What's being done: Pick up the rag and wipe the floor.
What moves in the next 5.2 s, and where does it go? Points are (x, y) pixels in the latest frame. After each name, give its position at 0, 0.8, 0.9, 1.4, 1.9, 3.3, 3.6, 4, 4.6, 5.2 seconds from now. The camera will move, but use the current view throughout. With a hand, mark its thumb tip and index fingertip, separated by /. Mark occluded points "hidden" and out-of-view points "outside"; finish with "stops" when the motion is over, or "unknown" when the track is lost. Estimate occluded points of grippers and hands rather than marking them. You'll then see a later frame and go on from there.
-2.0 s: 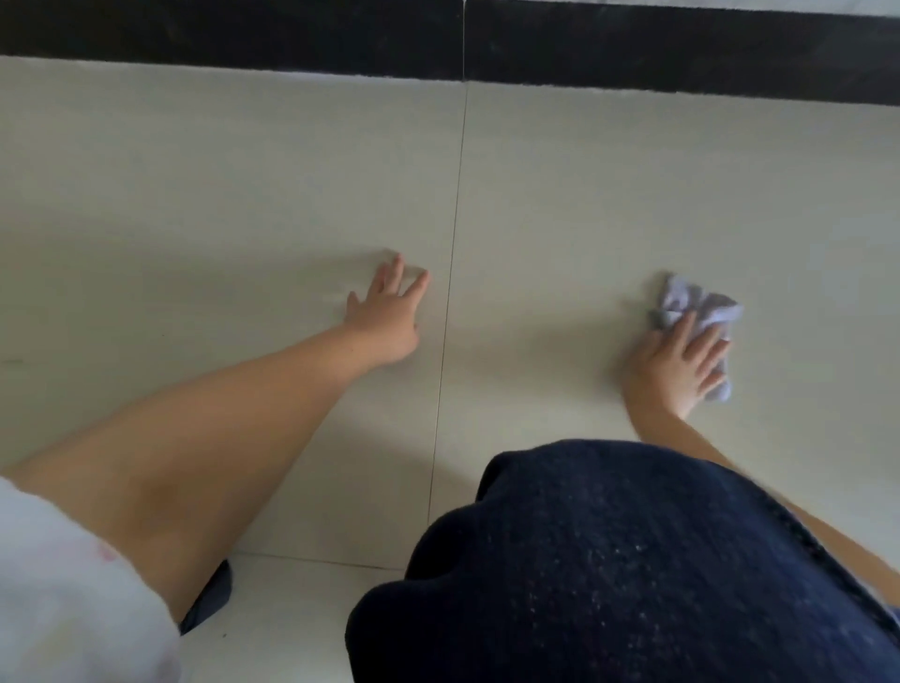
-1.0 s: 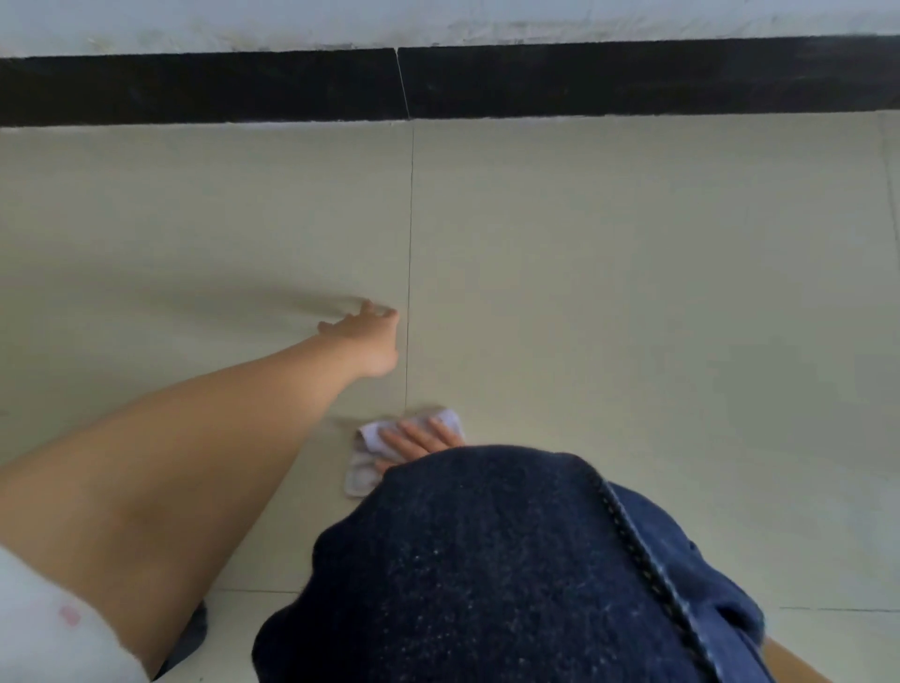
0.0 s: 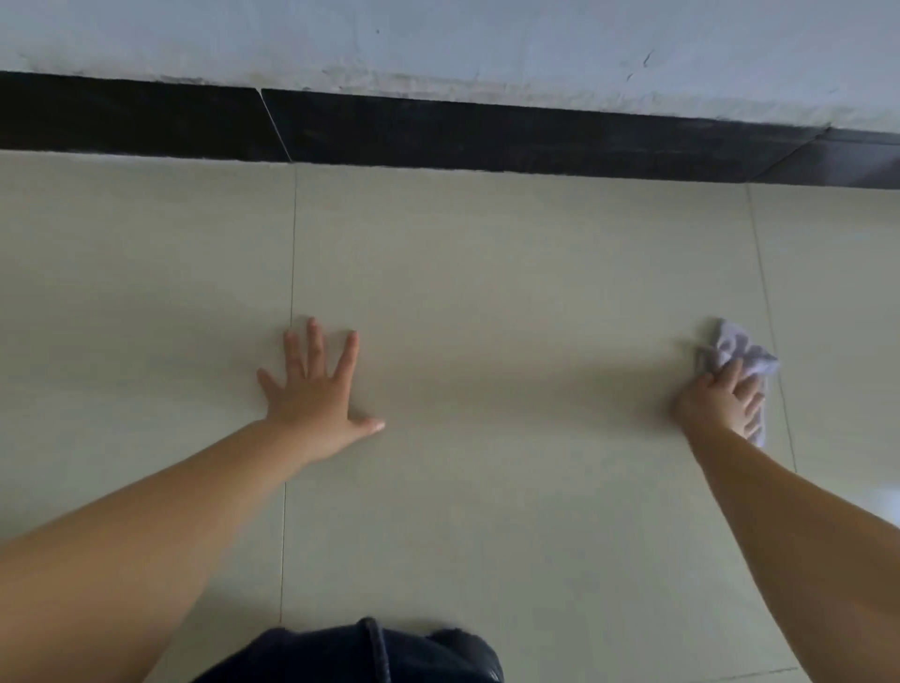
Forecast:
light purple rag: (738, 372) (589, 263) (424, 245) (669, 240) (426, 326) (497, 339) (494, 336) (503, 235) (535, 309) (533, 399)
left hand: (383, 416)/(352, 327) (383, 424)/(345, 330) (383, 426)/(348, 333) (381, 424)/(345, 331) (362, 412)/(343, 329) (453, 377)/(434, 275) (447, 381)/(430, 277) (437, 383)/(424, 275) (432, 377)/(388, 306) (488, 384)/(481, 329)
right hand: (710, 365)/(739, 351) (563, 276)/(586, 250) (409, 281)/(410, 241) (645, 247)/(664, 223) (431, 354)/(410, 320) (508, 376)/(482, 320) (513, 381)/(477, 318) (505, 272)/(483, 222) (540, 336)/(517, 298) (543, 435)/(514, 398)

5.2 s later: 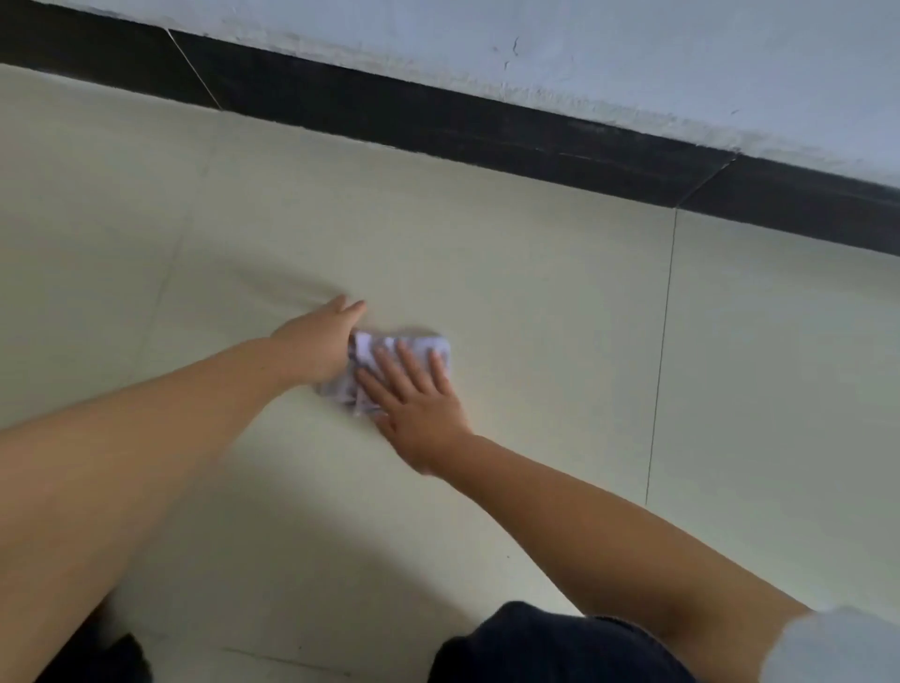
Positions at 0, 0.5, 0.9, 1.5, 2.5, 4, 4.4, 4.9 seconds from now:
light purple rag: (387, 372) (630, 365) (487, 432) hidden (833, 506) (731, 303) (724, 303) (639, 357)
left hand: (341, 345)/(356, 294) (366, 365)/(379, 316) (387, 417)/(410, 369) (409, 427)/(428, 392) (444, 426)/(441, 367) (522, 423)/(485, 341) (548, 365)/(566, 283) (549, 369)/(573, 284)
right hand: (382, 407)/(371, 367) (588, 373)/(617, 340) (480, 460)/(472, 416) unknown

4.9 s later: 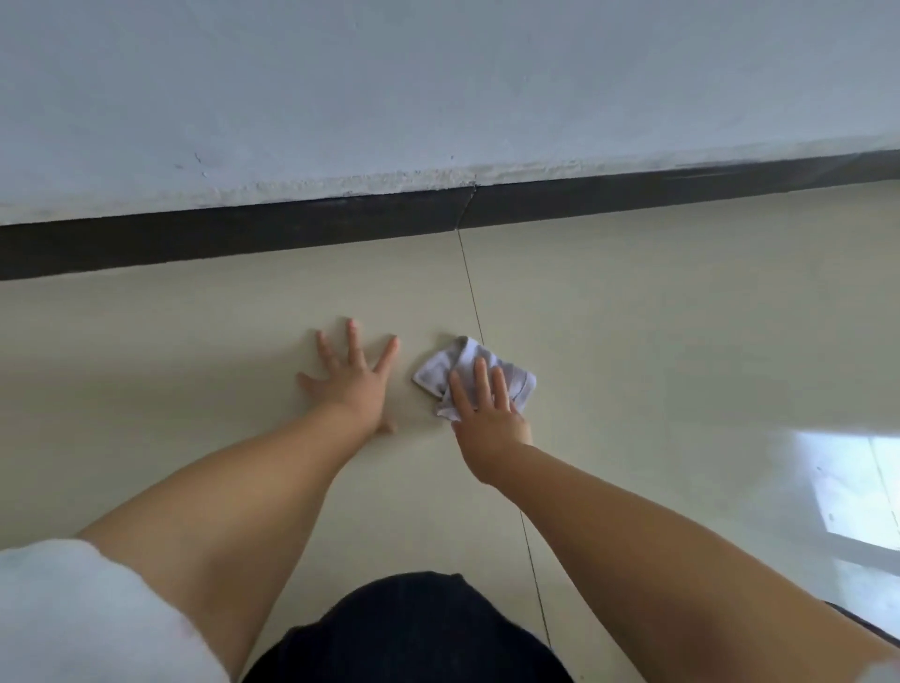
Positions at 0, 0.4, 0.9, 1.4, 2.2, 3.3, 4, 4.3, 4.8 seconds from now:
light purple rag: (474, 379) (474, 342) (555, 274) (529, 392) (544, 524) (832, 376) (790, 304) (550, 337) (752, 239)
left hand: (400, 424)/(393, 334) (384, 407)/(381, 334) (504, 442)/(467, 403) (482, 426)/(444, 408) (526, 432)/(494, 410) (629, 433)/(602, 404) (637, 428)/(592, 366) (630, 419)/(554, 403) (636, 426)/(557, 401)
right hand: (468, 428)/(459, 369) (480, 370)/(457, 335) (545, 299)/(537, 264) (527, 434)/(509, 394) (575, 557)/(532, 526) (798, 378)/(806, 358) (754, 315)/(770, 290) (558, 365)/(531, 337) (723, 248)/(737, 221)

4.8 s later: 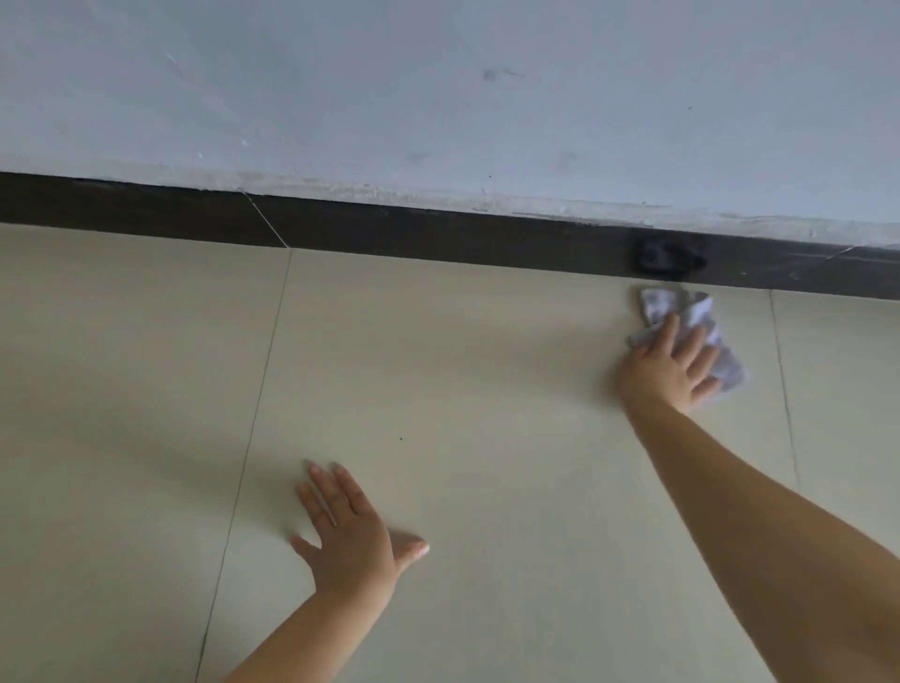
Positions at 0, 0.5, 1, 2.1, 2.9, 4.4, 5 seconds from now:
light purple rag: (685, 338) (500, 566) (647, 465) (794, 364) (846, 398) (656, 542) (869, 601)
left hand: (430, 534)/(329, 465) (265, 470)/(248, 399) (489, 481)/(443, 373) (744, 554)/(700, 489) (728, 607)/(698, 500) (558, 605)/(548, 528) (711, 586)/(695, 532)
right hand: (640, 340)/(673, 311) (517, 613)/(496, 557) (607, 500)/(619, 454) (766, 397)/(762, 349) (831, 431)/(814, 389) (668, 597)/(631, 545) outside/(850, 568)

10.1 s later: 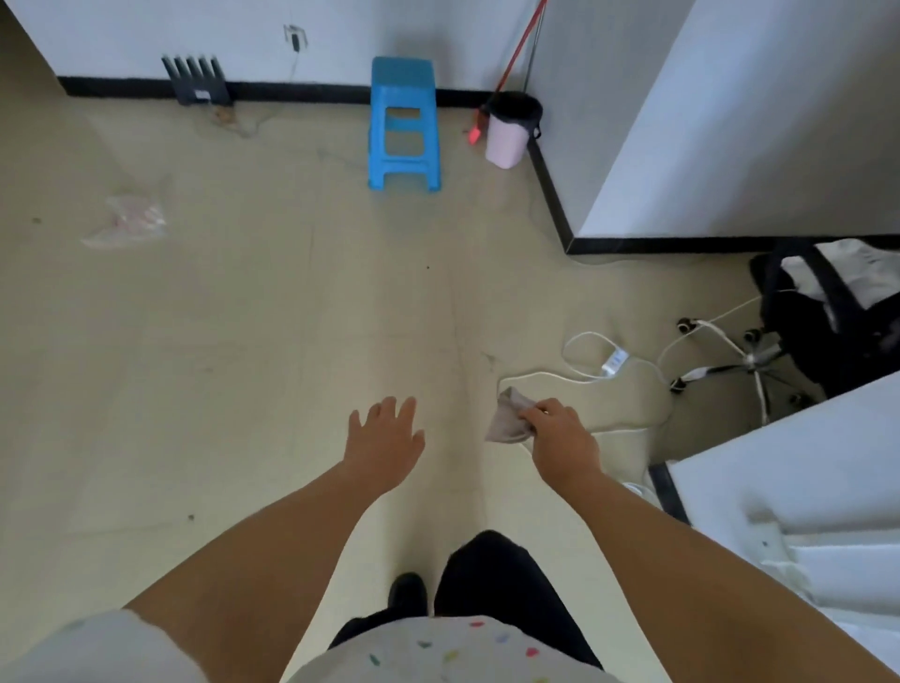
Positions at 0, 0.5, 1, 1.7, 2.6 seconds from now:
light purple rag: (510, 417) (505, 222) (454, 122) (451, 55) (405, 78)
left hand: (419, 426)/(410, 393) (428, 216)/(418, 205) (395, 115)/(388, 113) (402, 50)/(395, 52) (392, 85)/(391, 80)
right hand: (545, 434)/(518, 408) (527, 224)/(509, 218) (471, 123)/(457, 120) (465, 54)/(456, 56) (414, 80)/(409, 78)

